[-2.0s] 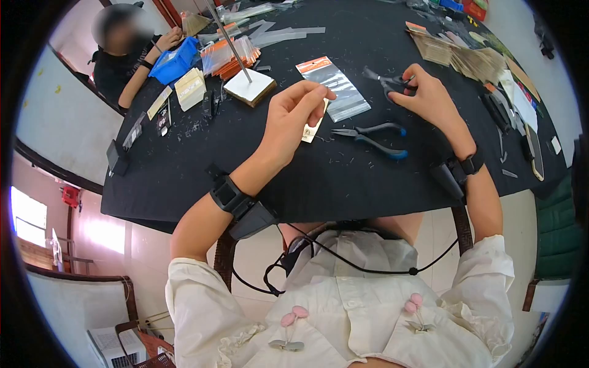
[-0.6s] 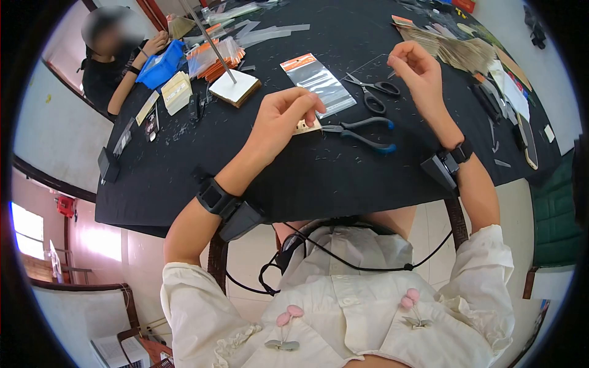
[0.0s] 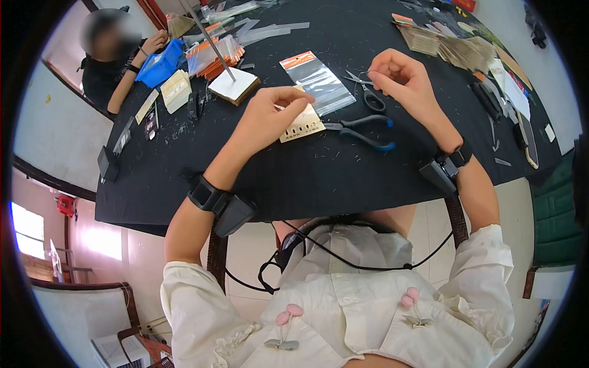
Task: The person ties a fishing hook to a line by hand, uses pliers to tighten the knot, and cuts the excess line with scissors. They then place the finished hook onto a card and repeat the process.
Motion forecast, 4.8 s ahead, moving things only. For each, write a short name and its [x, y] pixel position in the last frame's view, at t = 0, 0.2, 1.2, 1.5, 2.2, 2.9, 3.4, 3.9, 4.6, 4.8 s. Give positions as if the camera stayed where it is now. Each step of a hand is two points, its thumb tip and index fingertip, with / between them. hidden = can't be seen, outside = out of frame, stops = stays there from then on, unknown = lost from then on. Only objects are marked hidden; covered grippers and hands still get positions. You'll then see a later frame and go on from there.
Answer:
thin fishing line with hook: [364, 73] [357, 77] outside outside [352, 90] [333, 92] [356, 93] [358, 88] [327, 107] [329, 98]
left hand: [305, 103]/[311, 105] [293, 102]/[295, 97] [308, 98]/[306, 80] [329, 106]/[327, 98] [337, 105]/[339, 105] [305, 90]/[306, 83] [334, 107]/[346, 99] [345, 107]/[351, 105] [325, 95]/[329, 96] [323, 93]/[327, 94]
right hand: [371, 76]/[371, 74] [366, 81]/[365, 78] outside outside [410, 46]/[409, 35] [350, 89]/[350, 85] [358, 79]/[359, 85] [364, 74]/[358, 82] [330, 122]/[336, 113] [333, 120]/[342, 113]

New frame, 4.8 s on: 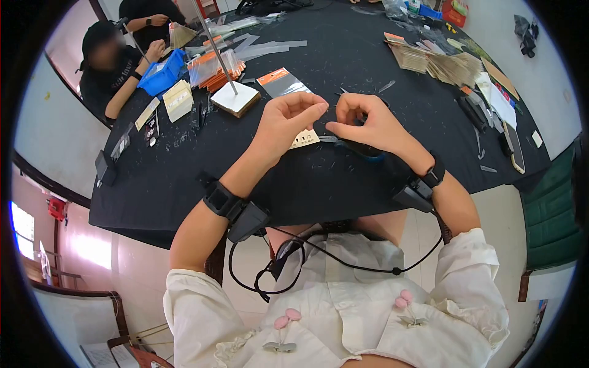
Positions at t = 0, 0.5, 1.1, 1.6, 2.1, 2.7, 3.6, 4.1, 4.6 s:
thin fishing line with hook: [328, 112] [328, 106] [344, 139] [351, 121] [333, 120] [335, 131] [334, 124] [334, 116] [332, 109]
left hand: [324, 108]/[326, 109] [321, 106]/[324, 104] [345, 160]/[337, 171] [340, 137]/[336, 156] [330, 136]/[347, 93] [337, 138]/[346, 102] [323, 127]/[326, 84] [338, 135]/[333, 164] [331, 111]/[341, 90]
right hand: [331, 132]/[339, 126] [335, 114]/[327, 121] [347, 107]/[339, 125] [368, 85]/[358, 103] [337, 118]/[337, 131] [341, 128]/[346, 137] [350, 118]/[353, 130] [351, 106]/[352, 128] [342, 106]/[343, 127]

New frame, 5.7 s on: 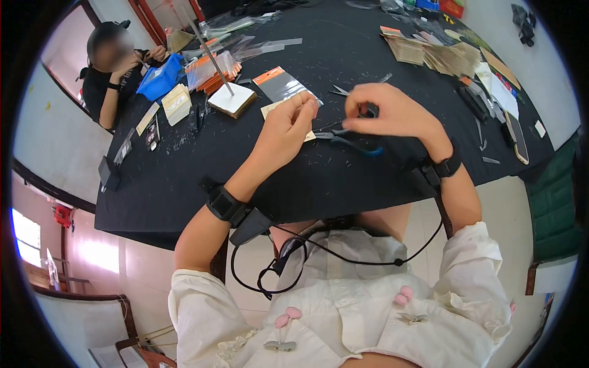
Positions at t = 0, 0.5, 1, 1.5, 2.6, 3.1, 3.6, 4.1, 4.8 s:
blue and black pliers: [348, 139] [351, 139] [367, 105] [366, 108] [370, 111] [372, 113] [369, 110] [375, 95] [420, 50]
thin fishing line with hook: [323, 119] [319, 108] [322, 109] [323, 106] [325, 111] [327, 114] [327, 105] [321, 84] [360, 46]
left hand: [313, 102]/[316, 115] [313, 103]/[313, 117] [313, 108]/[312, 121] [315, 109]/[315, 121] [313, 106]/[302, 127] [314, 109]/[303, 130] [316, 108]/[331, 100] [319, 118]/[334, 113] [320, 111]/[331, 95]
right hand: [349, 127]/[357, 116] [370, 153]/[376, 138] [379, 117]/[378, 114] [375, 112]/[373, 115] [378, 120]/[382, 119] [382, 121]/[384, 120] [374, 119]/[378, 121] [381, 104]/[382, 108] [433, 61]/[429, 72]

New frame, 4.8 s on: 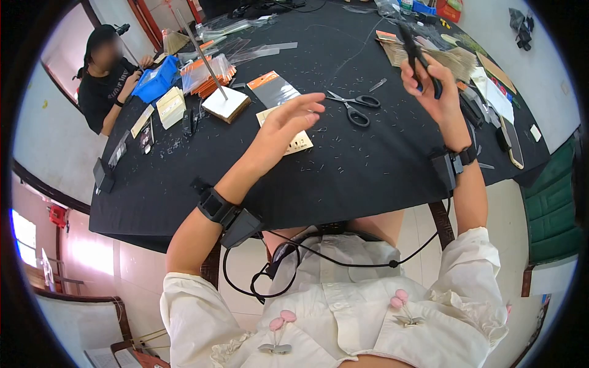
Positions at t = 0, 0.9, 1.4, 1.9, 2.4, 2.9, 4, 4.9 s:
blue and black pliers: [415, 57] [363, 110] [362, 112] [359, 105] [371, 93] [381, 96] [386, 103] [386, 103]
thin fishing line with hook: [354, 52] [317, 106] [319, 110] [301, 100] [302, 100] [302, 101] [318, 110] [318, 109]
left hand: [312, 118]/[324, 101] [308, 109]/[309, 105] [310, 114]/[310, 112] [295, 104]/[296, 100] [297, 103]/[297, 101] [297, 104]/[297, 100] [311, 114]/[310, 111] [312, 110]/[314, 109]
right hand: [428, 67]/[423, 79] [374, 119]/[372, 124] [374, 119]/[373, 124] [366, 113]/[367, 116] [373, 104]/[379, 100] [381, 101]/[389, 100] [324, 108]/[322, 109] [325, 108]/[326, 111]

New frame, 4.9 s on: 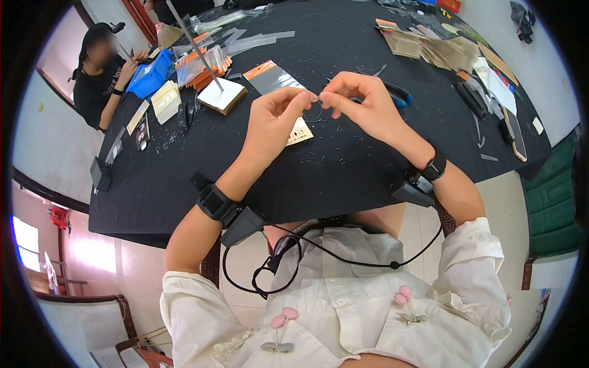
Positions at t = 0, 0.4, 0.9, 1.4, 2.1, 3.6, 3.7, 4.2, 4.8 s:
blue and black pliers: [391, 92] [391, 92] [391, 92] [382, 85] [341, 79] [338, 110] [336, 109] [336, 100] [375, 84]
thin fishing line with hook: [318, 98] [317, 102] [319, 102] [306, 88] [303, 85] [308, 87] [308, 87] [306, 84] [318, 96]
left hand: [311, 100]/[314, 98] [313, 105]/[313, 102] [314, 107]/[314, 104] [300, 94]/[303, 91] [292, 91]/[300, 87] [302, 94]/[306, 90] [301, 94]/[306, 90] [298, 91]/[303, 88] [312, 102]/[313, 97]
right hand: [325, 97]/[326, 100] [323, 100]/[322, 103] [326, 100]/[325, 102] [385, 93]/[392, 85] [353, 106]/[360, 95] [354, 119]/[356, 129] [354, 118]/[356, 129] [352, 110]/[358, 110] [379, 92]/[387, 88]

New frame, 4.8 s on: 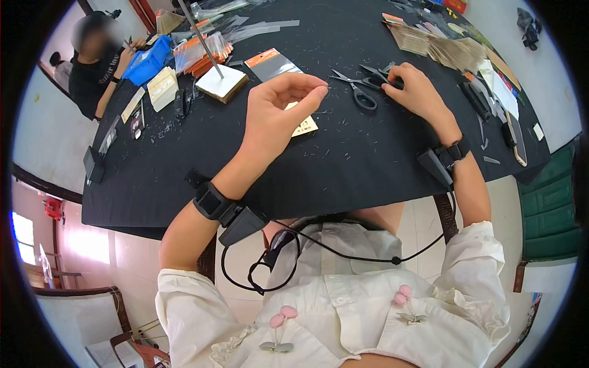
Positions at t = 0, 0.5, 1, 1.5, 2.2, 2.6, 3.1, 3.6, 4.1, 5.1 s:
black-handled scissors: [358, 86] [359, 86] [369, 74] [355, 93] [354, 94] [353, 95] [371, 75] [360, 97] stops
thin fishing line with hook: [329, 86] [328, 83] [305, 71] [310, 75] [312, 76] [315, 77] [313, 75] [332, 91] [342, 106] [342, 106]
left hand: [322, 93]/[323, 87] [321, 92]/[323, 86] [297, 78]/[302, 76] [303, 83]/[309, 79] [305, 84]/[309, 80] [306, 84]/[310, 80] [306, 81]/[310, 78] [323, 96]/[326, 92] [337, 109]/[337, 105] [336, 111]/[337, 107]
right hand: [387, 86]/[395, 83] [367, 97]/[378, 86] [368, 88]/[378, 71] [356, 111]/[367, 89] [358, 110]/[367, 94] [360, 110]/[369, 94] [371, 87]/[382, 88] [366, 92]/[362, 77] [352, 113]/[348, 102] [353, 111]/[352, 104]

